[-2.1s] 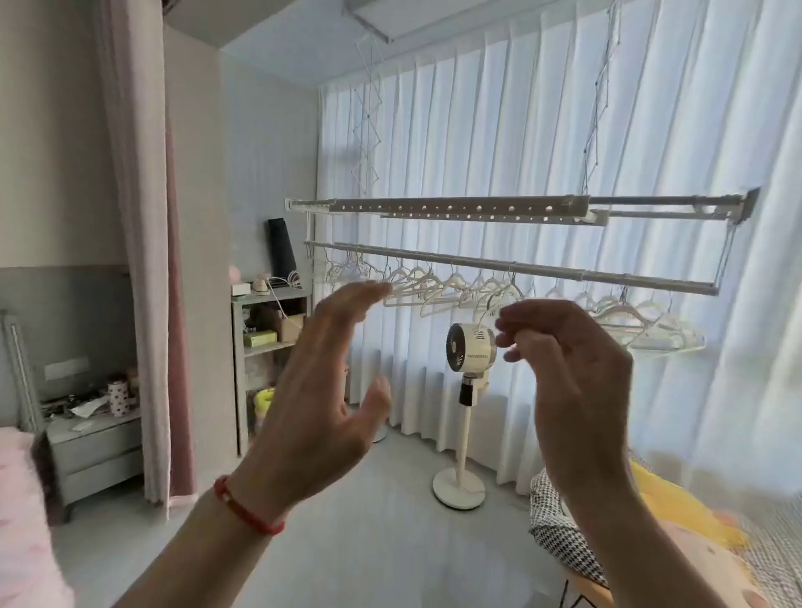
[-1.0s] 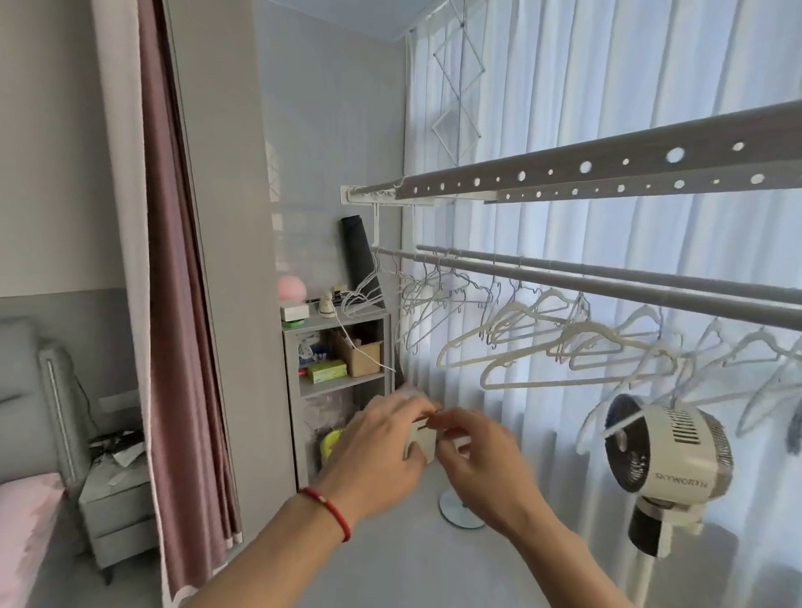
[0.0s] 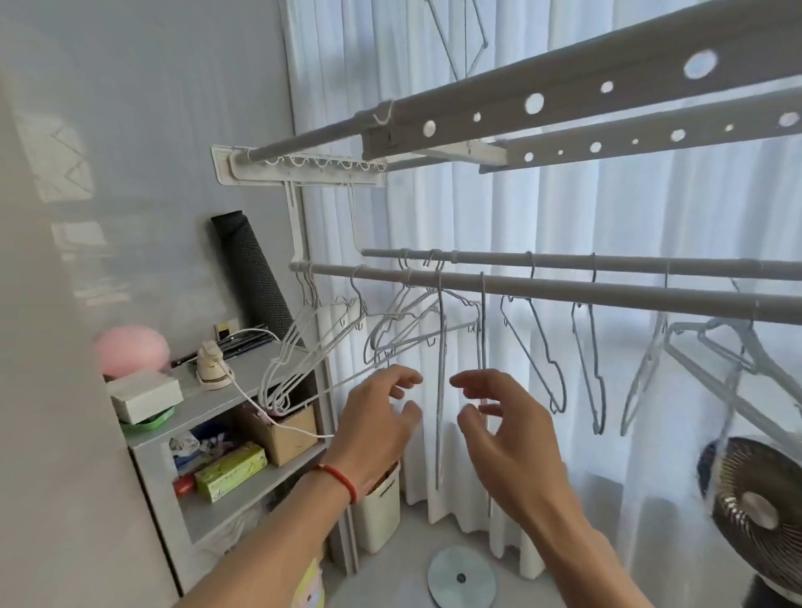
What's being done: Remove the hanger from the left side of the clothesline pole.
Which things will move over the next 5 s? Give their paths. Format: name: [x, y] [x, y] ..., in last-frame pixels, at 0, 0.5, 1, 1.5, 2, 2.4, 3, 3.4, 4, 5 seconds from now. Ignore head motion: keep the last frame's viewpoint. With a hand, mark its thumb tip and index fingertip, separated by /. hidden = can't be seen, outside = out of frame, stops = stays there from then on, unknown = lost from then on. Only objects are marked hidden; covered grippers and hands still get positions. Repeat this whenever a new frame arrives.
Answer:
pair of pale wire hangers: [399, 313] [399, 313] [399, 313] [397, 315] [378, 309] [367, 294] [317, 328] [282, 353] [259, 322] [262, 341]
left hand: [412, 401]/[424, 377] [327, 336]/[341, 327] [338, 331]/[348, 334] [385, 334]/[387, 342] [357, 310]/[359, 315] [347, 294]/[351, 303] [302, 347]/[305, 361] [251, 375]/[260, 393] [228, 311]/[228, 331] [255, 334]/[259, 346]
right hand: [470, 408]/[451, 383] [364, 362]/[351, 350] [349, 360]/[342, 345] [374, 358]/[365, 345] [369, 362]/[357, 349] [360, 352]/[346, 341] [307, 349]/[305, 333] [272, 358]/[293, 337] [255, 319]/[293, 310] [291, 333]/[316, 319]

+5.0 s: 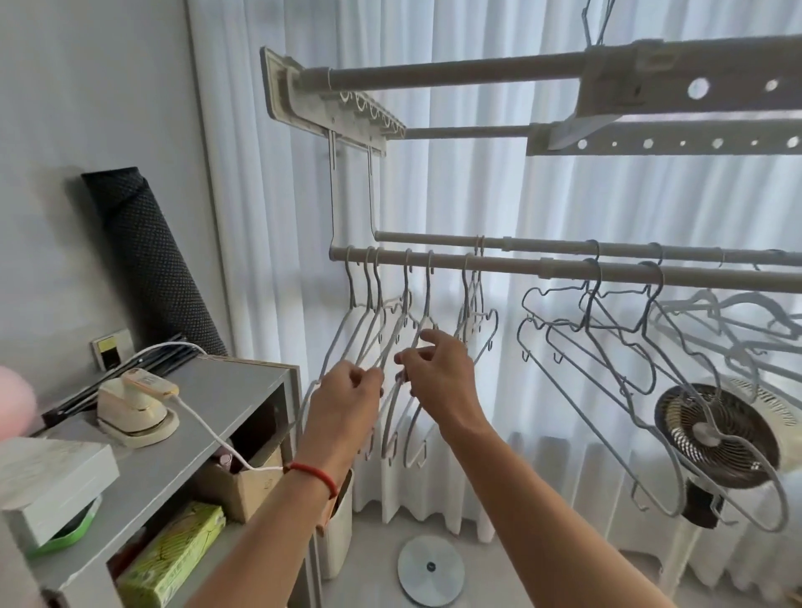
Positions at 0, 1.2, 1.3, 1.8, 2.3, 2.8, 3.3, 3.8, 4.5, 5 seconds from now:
pair of pale wire hangers: [403, 370] [394, 347] stops
pair of pale wire hangers: [480, 313] [480, 313] [480, 313] [480, 313] [480, 313] [480, 305] [485, 304] [489, 299] [482, 317] [472, 379]
single pale wire hanger: [457, 357] [464, 367] [466, 367] [492, 366] [483, 363] [474, 366] [485, 365] stops
left hand: [378, 361]/[379, 377] [476, 324]/[476, 344] [469, 309]/[462, 336] [461, 342]/[442, 337] [480, 334]/[476, 341] [482, 303]/[475, 319] [474, 300]/[478, 309] [483, 288]/[482, 297] [480, 298]/[482, 309] [453, 354]/[446, 372]
right hand: [410, 351]/[424, 327] [498, 314]/[483, 313] [493, 314]/[477, 315] [498, 315]/[478, 314] [513, 323]/[501, 315] [523, 333]/[509, 326] [522, 341]/[506, 334] [528, 345]/[512, 339] [525, 355]/[509, 349] [506, 386]/[490, 379]

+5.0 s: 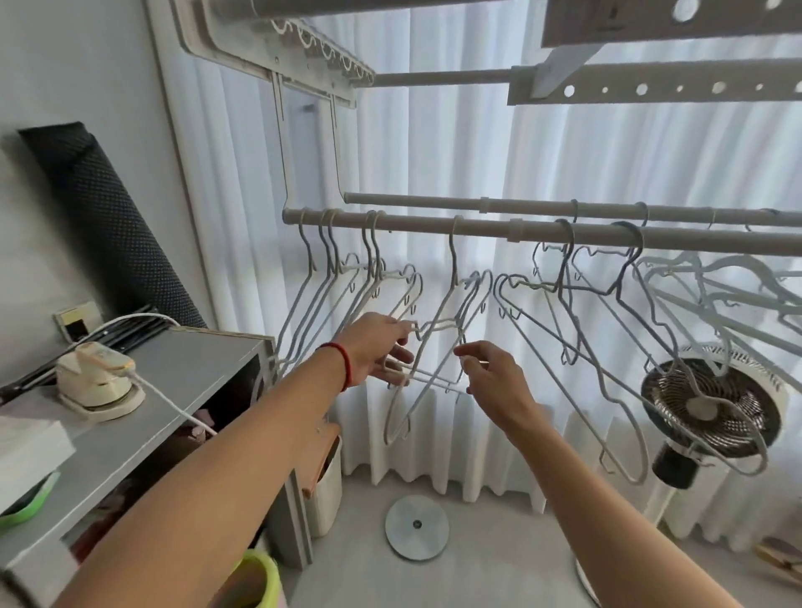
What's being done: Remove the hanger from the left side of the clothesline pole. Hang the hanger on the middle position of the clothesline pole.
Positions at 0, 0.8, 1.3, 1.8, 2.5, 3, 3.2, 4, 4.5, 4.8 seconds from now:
pair of pale wire hangers: [439, 351] [425, 461] [429, 455] outside outside outside outside [531, 430] [468, 343] [454, 336]
single pale wire hanger: [441, 338] [441, 338] [441, 338] [441, 338] [441, 338] [441, 338] [441, 338] [454, 357] [407, 333] [407, 328]
left hand: [415, 325]/[408, 344] [361, 354]/[357, 369] [358, 363]/[360, 396] [280, 452]/[277, 502] [217, 475]/[175, 537] [461, 580]/[472, 607] [503, 570]/outside [464, 391]/[461, 400] [402, 351]/[410, 356] [408, 349]/[411, 356]
right hand: [471, 358]/[456, 351] [491, 523]/[466, 510] [499, 515]/[472, 503] [396, 557]/[403, 512] outside [466, 568]/outside outside [518, 364]/[495, 365] [462, 291]/[441, 290] [460, 293]/[443, 295]

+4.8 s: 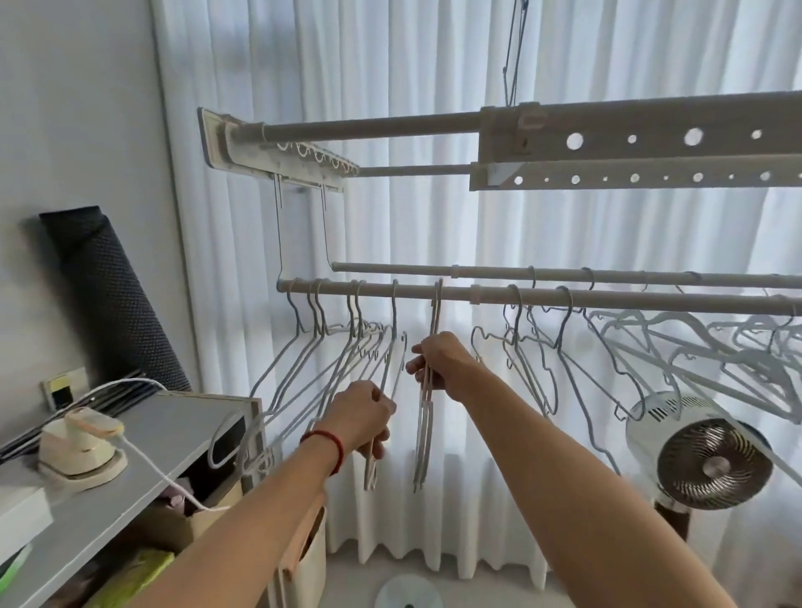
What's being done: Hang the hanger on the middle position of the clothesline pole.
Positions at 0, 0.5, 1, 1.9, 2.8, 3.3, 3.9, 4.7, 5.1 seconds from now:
pair of grey wire hangers: [566, 349] [566, 349] [566, 349] [572, 352] [608, 350] [650, 459] [652, 398] [663, 401] [663, 401]
white plastic hanger: hidden hidden hidden hidden [655, 353] [655, 353] [655, 353] [655, 353] [673, 347]
left hand: [385, 401]/[389, 407] [460, 358]/[456, 339] [637, 371]/[627, 357] [576, 348]/[563, 365] [602, 363]/[595, 374] [628, 412]/[619, 419] [628, 406]/[626, 417] [736, 357]/[742, 358] [725, 378]/[688, 374]
right hand: [431, 349]/[417, 352] [502, 348]/[497, 335] [622, 381]/[619, 359] [567, 352]/[563, 367] [618, 350]/[609, 365] [668, 474]/[657, 485] [671, 404]/[650, 416] [706, 421]/[674, 415] outside

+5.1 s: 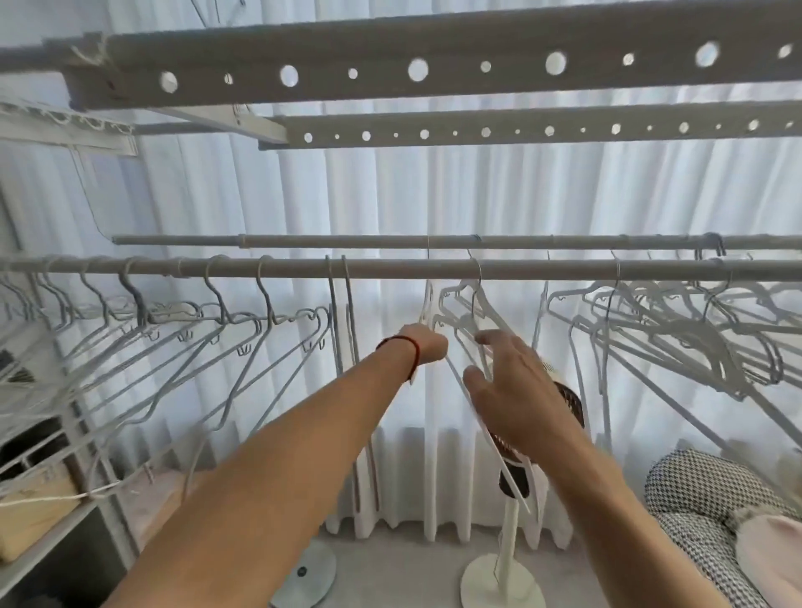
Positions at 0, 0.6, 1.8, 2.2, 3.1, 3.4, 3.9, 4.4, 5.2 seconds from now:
white plastic hanger: [429, 313] [421, 316] [371, 409] [370, 361] [453, 394] stops
white plastic hanger: [482, 313] [482, 313] [482, 313] [482, 313] [482, 313] [482, 313] [484, 327] [482, 327] [488, 349]
left hand: [434, 345]/[422, 341] [406, 310]/[407, 334] [308, 426]/[311, 494] [332, 357]/[331, 413] [438, 372]/[399, 408] [475, 364]/[430, 338] [490, 366]/[451, 359] [500, 357]/[473, 367] [492, 362]/[437, 352]
right hand: [472, 367]/[477, 331] [465, 346]/[473, 341] [419, 414]/[412, 389] [449, 399]/[439, 369] [507, 354]/[514, 334] [499, 342]/[509, 319] [485, 334]/[492, 350] [486, 313]/[478, 345] [477, 346]/[482, 376]

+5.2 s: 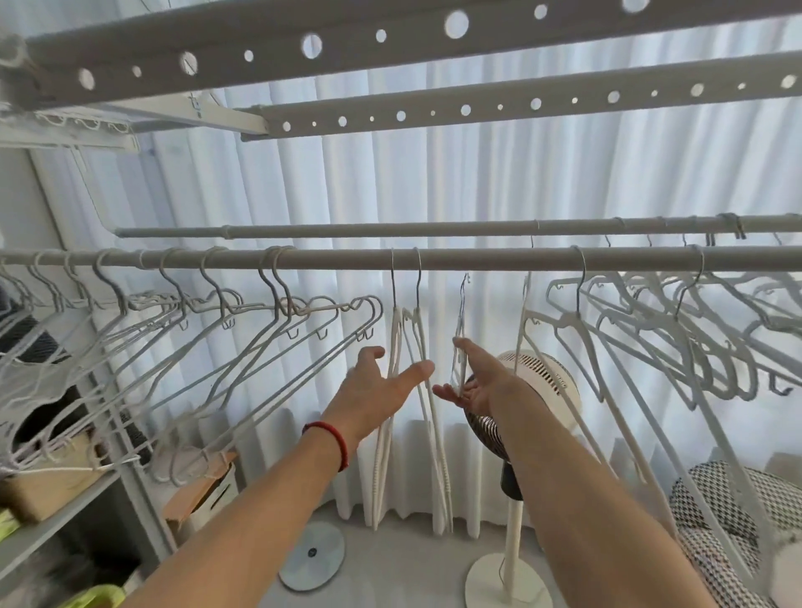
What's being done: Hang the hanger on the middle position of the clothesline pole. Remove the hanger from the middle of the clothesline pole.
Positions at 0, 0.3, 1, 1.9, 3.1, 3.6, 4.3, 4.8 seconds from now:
white plastic hanger: [461, 345] [463, 396] outside outside [452, 366] [459, 397] [467, 416] [425, 420]
white plastic hanger: [589, 376] [589, 376] [589, 376] [560, 396] [612, 381] [598, 416] [647, 429] [647, 429]
left hand: [430, 359]/[387, 346] [424, 420]/[399, 358] outside outside [435, 343]/[452, 354] [473, 426]/[474, 455] [455, 449]/[464, 436] [426, 425]/[447, 424]
right hand: [445, 340]/[456, 373] [434, 392]/[450, 418] outside [546, 539]/[554, 509] [596, 468]/[597, 490] [541, 534]/[545, 546] [522, 505]/[499, 516] [465, 451]/[480, 429]

